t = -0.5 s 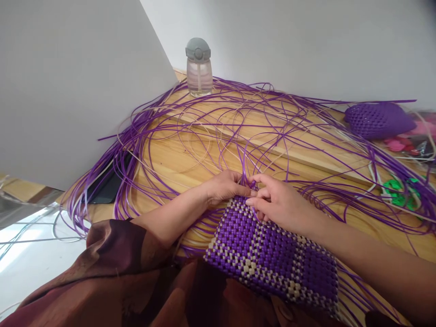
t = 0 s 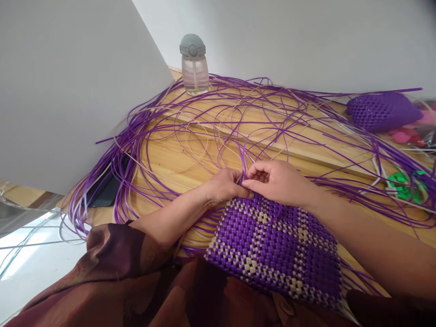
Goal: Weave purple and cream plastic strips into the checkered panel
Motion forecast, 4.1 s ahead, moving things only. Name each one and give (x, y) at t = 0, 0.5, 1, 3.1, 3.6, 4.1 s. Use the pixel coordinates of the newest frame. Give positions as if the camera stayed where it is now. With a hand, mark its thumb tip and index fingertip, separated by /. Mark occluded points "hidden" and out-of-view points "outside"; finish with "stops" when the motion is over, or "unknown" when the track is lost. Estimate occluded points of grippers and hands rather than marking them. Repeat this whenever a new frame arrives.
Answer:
purple and cream checkered woven panel: (275, 247) (276, 246) (275, 243) (276, 232) (275, 237) (272, 248)
purple plastic strip: (244, 167) (259, 156) (240, 143) (261, 171) (260, 173) (246, 168)
left hand: (256, 197)/(247, 191) (257, 197)/(253, 191) (257, 197)/(252, 187) (258, 189)/(257, 187) stops
right hand: (245, 181)/(248, 184) (249, 177)/(254, 181) (234, 176)/(242, 174) unknown

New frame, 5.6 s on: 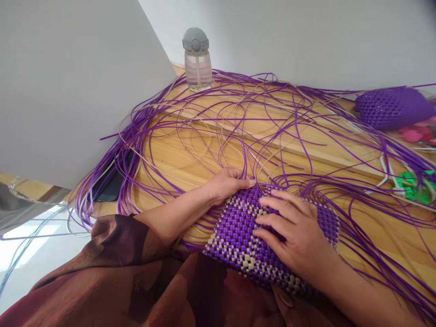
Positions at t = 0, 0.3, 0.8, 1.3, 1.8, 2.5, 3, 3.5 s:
purple plastic strip: (245, 163) (244, 164) (255, 167) (258, 159) (257, 160) (258, 173) (257, 176) (252, 177)
right hand: (261, 224)/(261, 215) (288, 226)/(271, 213) (260, 172)/(260, 178) (258, 172)/(256, 176) (258, 167)/(256, 169) (272, 197)/(266, 197) (258, 180)/(260, 180) (257, 180)/(255, 180)

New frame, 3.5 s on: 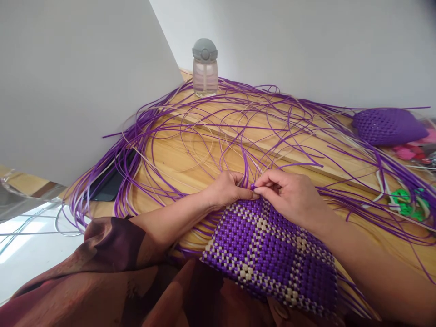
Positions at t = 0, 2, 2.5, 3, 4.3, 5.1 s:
purple plastic strip: (254, 184) (243, 166) (220, 162) (228, 170) (242, 170) (245, 192)
left hand: (263, 198)/(252, 194) (261, 197)/(252, 193) (261, 189)/(254, 188) (254, 189)/(251, 181) (253, 190)/(247, 184) (251, 190)/(241, 186)
right hand: (259, 188)/(256, 188) (244, 181)/(247, 182) (237, 178)/(242, 183) (239, 179)/(237, 180) (251, 188)/(251, 185) (246, 198)/(248, 200)

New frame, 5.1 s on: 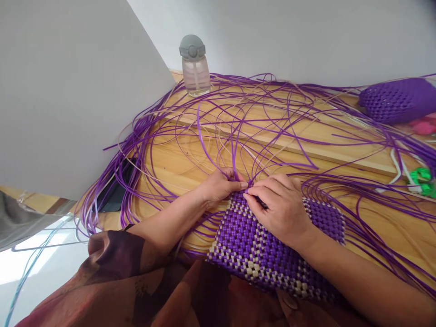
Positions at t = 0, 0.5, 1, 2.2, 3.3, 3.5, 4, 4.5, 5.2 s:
purple and cream checkered woven panel: (277, 247) (275, 245) (275, 246) (274, 243) (266, 251) (266, 250) (270, 250) stops
purple plastic strip: (248, 189) (248, 196) (248, 195) (260, 152) (250, 159) (246, 159) (250, 165) (242, 166) (238, 173)
left hand: (254, 186)/(243, 183) (251, 185)/(243, 184) (255, 187)/(249, 188) (258, 186)/(250, 189) (250, 196)/(244, 189) (250, 195)/(243, 188) (252, 194)/(244, 192) stops
right hand: (249, 195)/(251, 197) (250, 206)/(252, 211) (245, 203)/(251, 209) (261, 135)/(266, 140) (247, 169)/(252, 171) (250, 166)/(241, 163) (249, 175)/(253, 184) (248, 176)/(241, 176) (239, 172)/(237, 176)

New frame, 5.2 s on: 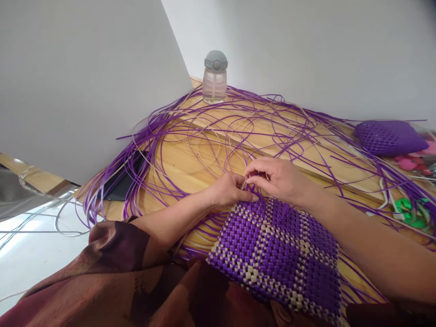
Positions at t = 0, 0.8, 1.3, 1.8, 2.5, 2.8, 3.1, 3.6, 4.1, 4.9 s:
purple plastic strip: (249, 180) (250, 174) (256, 179) (258, 183) (262, 186) (257, 192) (257, 180) (259, 170) (260, 176) (259, 183)
left hand: (260, 200)/(251, 196) (263, 199)/(253, 186) (264, 189)/(255, 191) (264, 189)/(256, 193) (263, 190)/(256, 193) (264, 191)/(257, 194) (264, 192)/(257, 194) (265, 184)/(255, 192) (263, 193)/(255, 192) (265, 196)/(253, 191)
right hand: (250, 179)/(248, 182) (259, 191)/(265, 197) (258, 192)/(262, 202) (264, 194)/(266, 202) (270, 194)/(271, 204) (258, 221)/(259, 216) (283, 221)/(272, 209) (258, 182)/(259, 186) (274, 190)/(270, 185) (261, 186)/(262, 186)

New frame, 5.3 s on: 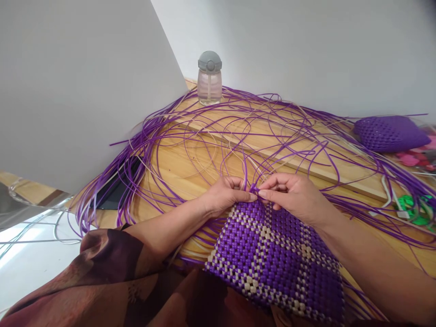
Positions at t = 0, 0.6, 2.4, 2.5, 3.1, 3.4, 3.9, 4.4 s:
purple plastic strip: (255, 186) (254, 185) (251, 160) (244, 166) (264, 173) (264, 169) (263, 161) (259, 173)
left hand: (263, 201)/(250, 196) (263, 200)/(250, 195) (261, 200)/(248, 196) (261, 199)/(249, 196) (260, 196)/(257, 187) (257, 191)/(253, 185) (253, 192)/(248, 187) (250, 194)/(240, 192)

